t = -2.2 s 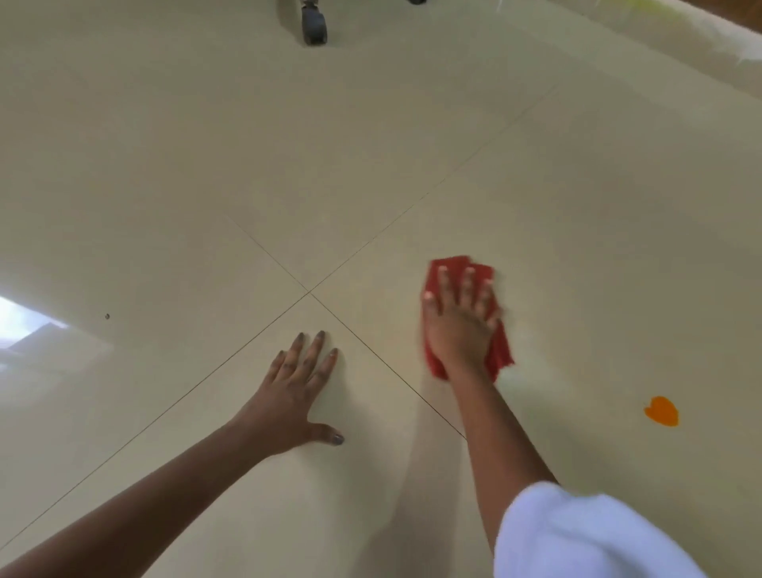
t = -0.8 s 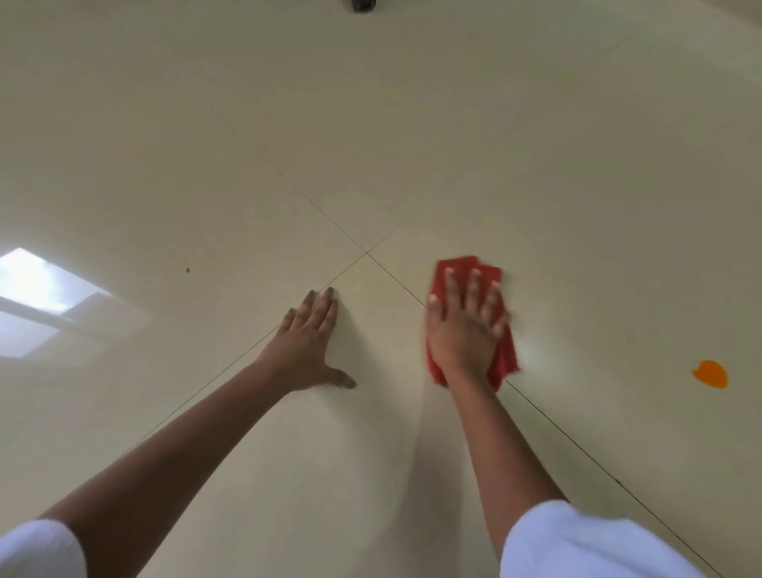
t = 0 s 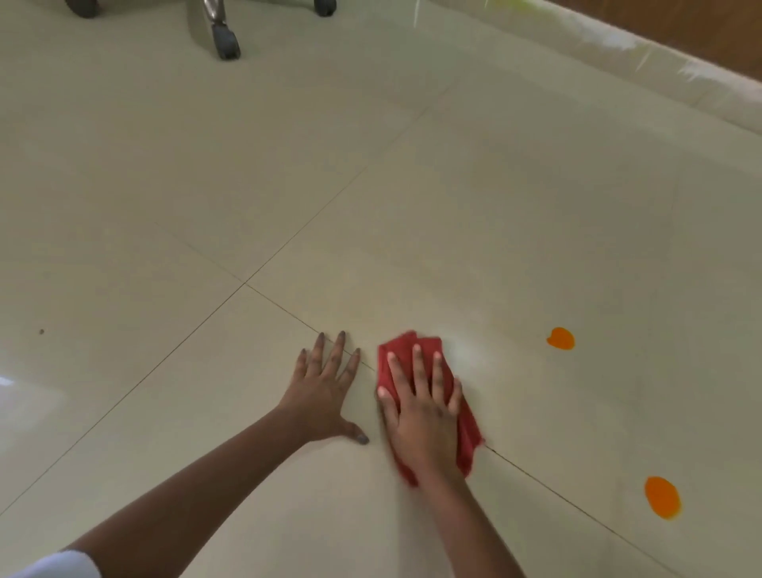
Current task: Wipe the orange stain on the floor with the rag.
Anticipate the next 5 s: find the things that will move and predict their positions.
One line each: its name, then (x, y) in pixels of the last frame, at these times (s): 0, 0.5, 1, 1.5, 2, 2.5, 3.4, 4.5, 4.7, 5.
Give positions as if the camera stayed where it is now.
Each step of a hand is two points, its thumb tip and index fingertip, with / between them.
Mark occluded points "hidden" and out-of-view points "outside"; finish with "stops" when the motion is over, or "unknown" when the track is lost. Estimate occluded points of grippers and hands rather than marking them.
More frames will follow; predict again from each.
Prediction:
red cloth rag: (425, 408) (451, 311) (506, 334) (477, 247) (411, 215) (355, 200) (570, 354) (608, 318) (546, 353) (616, 302)
left hand: (371, 437)/(357, 343) (390, 406)/(368, 318) (396, 401)/(371, 314) (398, 322)/(360, 261) (363, 307)/(323, 247) (342, 315)/(304, 254) (444, 356)/(399, 293) (488, 367)/(480, 294) (493, 353)/(478, 280) (498, 322)/(486, 255)
right hand: (383, 390)/(392, 355) (421, 293)/(429, 267) (465, 317)/(481, 287) (450, 225)/(463, 206) (384, 196)/(387, 176) (323, 185)/(324, 165) (537, 327)/(544, 300) (585, 285)/(599, 268) (511, 331)/(511, 303) (590, 272)/(603, 253)

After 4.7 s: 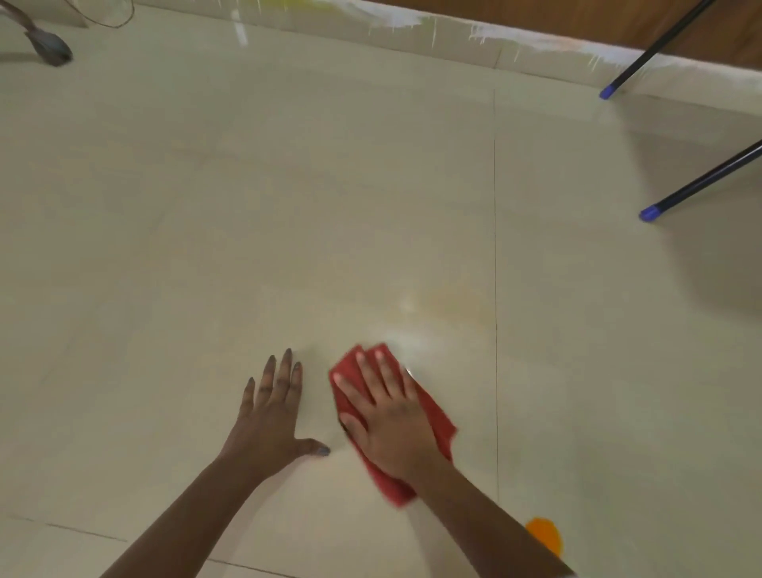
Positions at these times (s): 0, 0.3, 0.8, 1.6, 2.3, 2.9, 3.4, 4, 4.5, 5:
red cloth rag: (391, 420) (458, 317) (456, 302) (451, 311) (430, 319) (383, 448) outside outside (639, 577) (643, 566)
left hand: (332, 444)/(296, 358) (338, 394)/(308, 314) (337, 394)/(307, 315) (322, 362)/(303, 288) (323, 354)/(303, 290) (311, 481)/(292, 409) (392, 510)/(364, 426) (449, 535)/(449, 434) (463, 511)/(463, 408) (459, 515)/(457, 407)
right hand: (344, 410)/(341, 370) (424, 293)/(432, 265) (424, 279)/(433, 253) (416, 295)/(417, 269) (396, 297)/(405, 267) (337, 435)/(338, 390) outside/(402, 512) (581, 546)/(595, 498) (596, 526)/(610, 481) (594, 514)/(611, 472)

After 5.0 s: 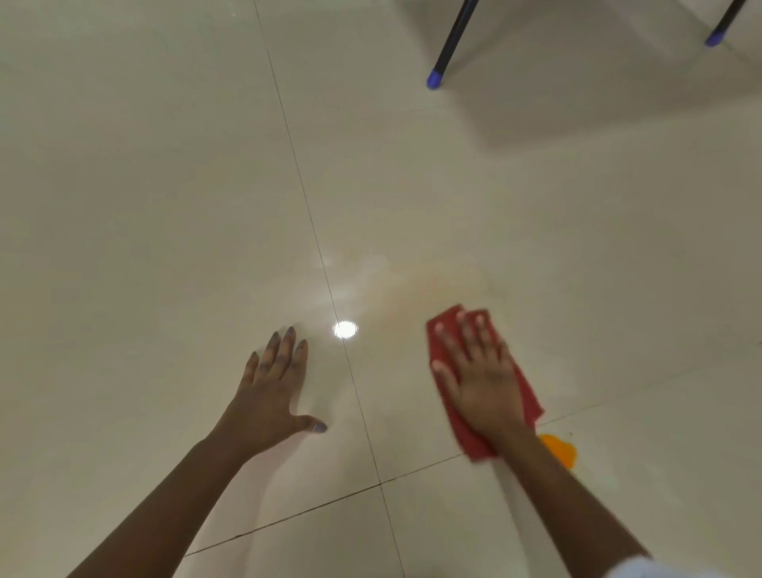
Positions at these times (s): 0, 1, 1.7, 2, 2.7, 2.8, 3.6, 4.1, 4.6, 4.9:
red cloth rag: (480, 381) (471, 281) (471, 408) (435, 513) (585, 401) (517, 415) (610, 409) (596, 466) (687, 476) (592, 346)
left hand: (328, 422)/(292, 334) (338, 357)/(308, 282) (343, 442)/(317, 347) (363, 477)/(335, 366) (423, 470)/(428, 368) (437, 468)/(438, 365) (457, 438)/(451, 345) (460, 435)/(456, 344) (499, 401)/(492, 308) (496, 400)/(489, 308)
right hand: (438, 362)/(443, 322) (438, 259)/(447, 231) (429, 382)/(440, 340) (389, 495)/(389, 444) (550, 367)/(573, 338) (483, 386)/(495, 349) (573, 371)/(588, 339) (555, 425)/(570, 388) (646, 429)/(660, 401) (565, 316)/(578, 289)

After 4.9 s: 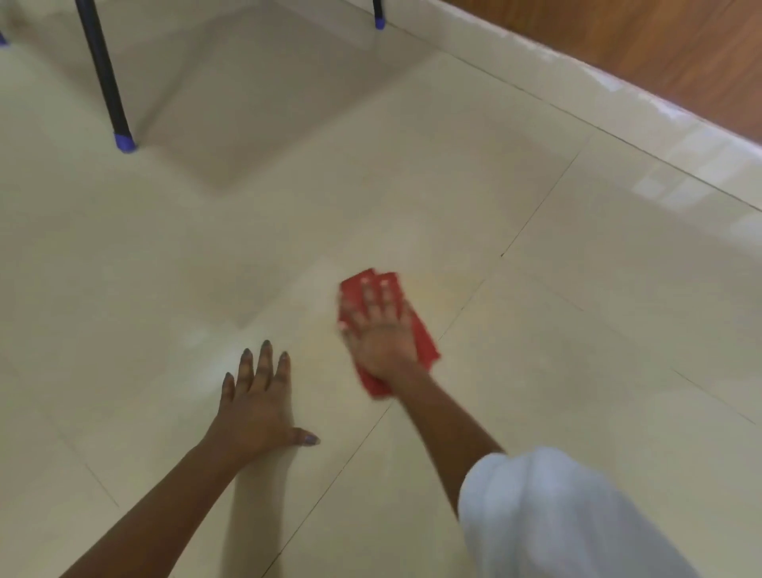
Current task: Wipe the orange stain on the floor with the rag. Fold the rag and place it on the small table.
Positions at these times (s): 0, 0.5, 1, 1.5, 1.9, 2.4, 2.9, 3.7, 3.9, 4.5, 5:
red cloth rag: (383, 333) (326, 294) (259, 305) (178, 316) (275, 370) (301, 439) (438, 448) (574, 450) (487, 425) (366, 434) hidden
left hand: (322, 439)/(282, 350) (281, 411)/(244, 333) (200, 422)/(161, 346) (130, 440)/(56, 374) (112, 547)/(61, 466) outside/(132, 498) outside/(262, 457) (408, 502)/(400, 402) (396, 462)/(394, 391) (353, 361)/(384, 370) unknown
right hand: (347, 321)/(349, 288) (287, 285)/(286, 260) (214, 300)/(207, 275) (124, 322)/(109, 301) (227, 373)/(211, 342) (250, 449)/(228, 414) (393, 441)/(385, 400) (531, 417)/(538, 380) (454, 401)/(448, 362) (375, 389)/(383, 337) unknown

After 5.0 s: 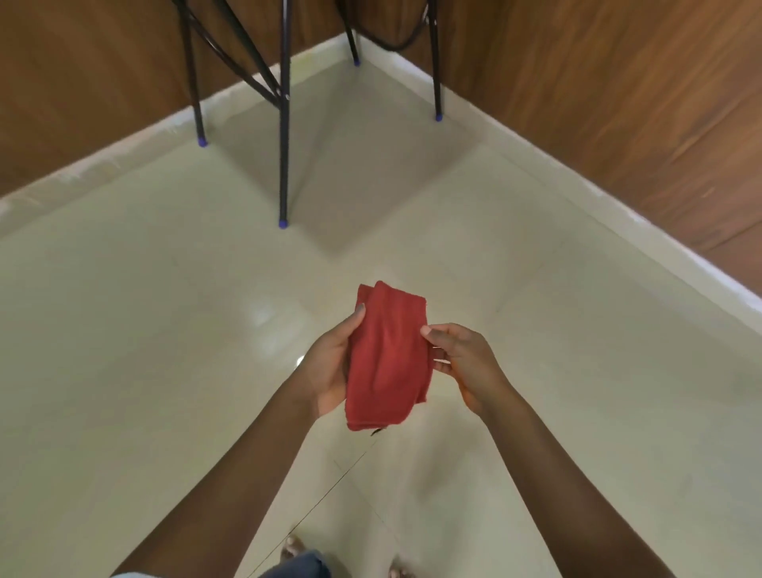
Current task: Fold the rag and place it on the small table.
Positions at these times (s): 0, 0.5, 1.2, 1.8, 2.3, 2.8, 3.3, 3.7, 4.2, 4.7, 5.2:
red cloth rag: (388, 356) outside hidden hidden hidden outside outside outside outside outside outside
left hand: (364, 306)/(393, 316) outside unknown

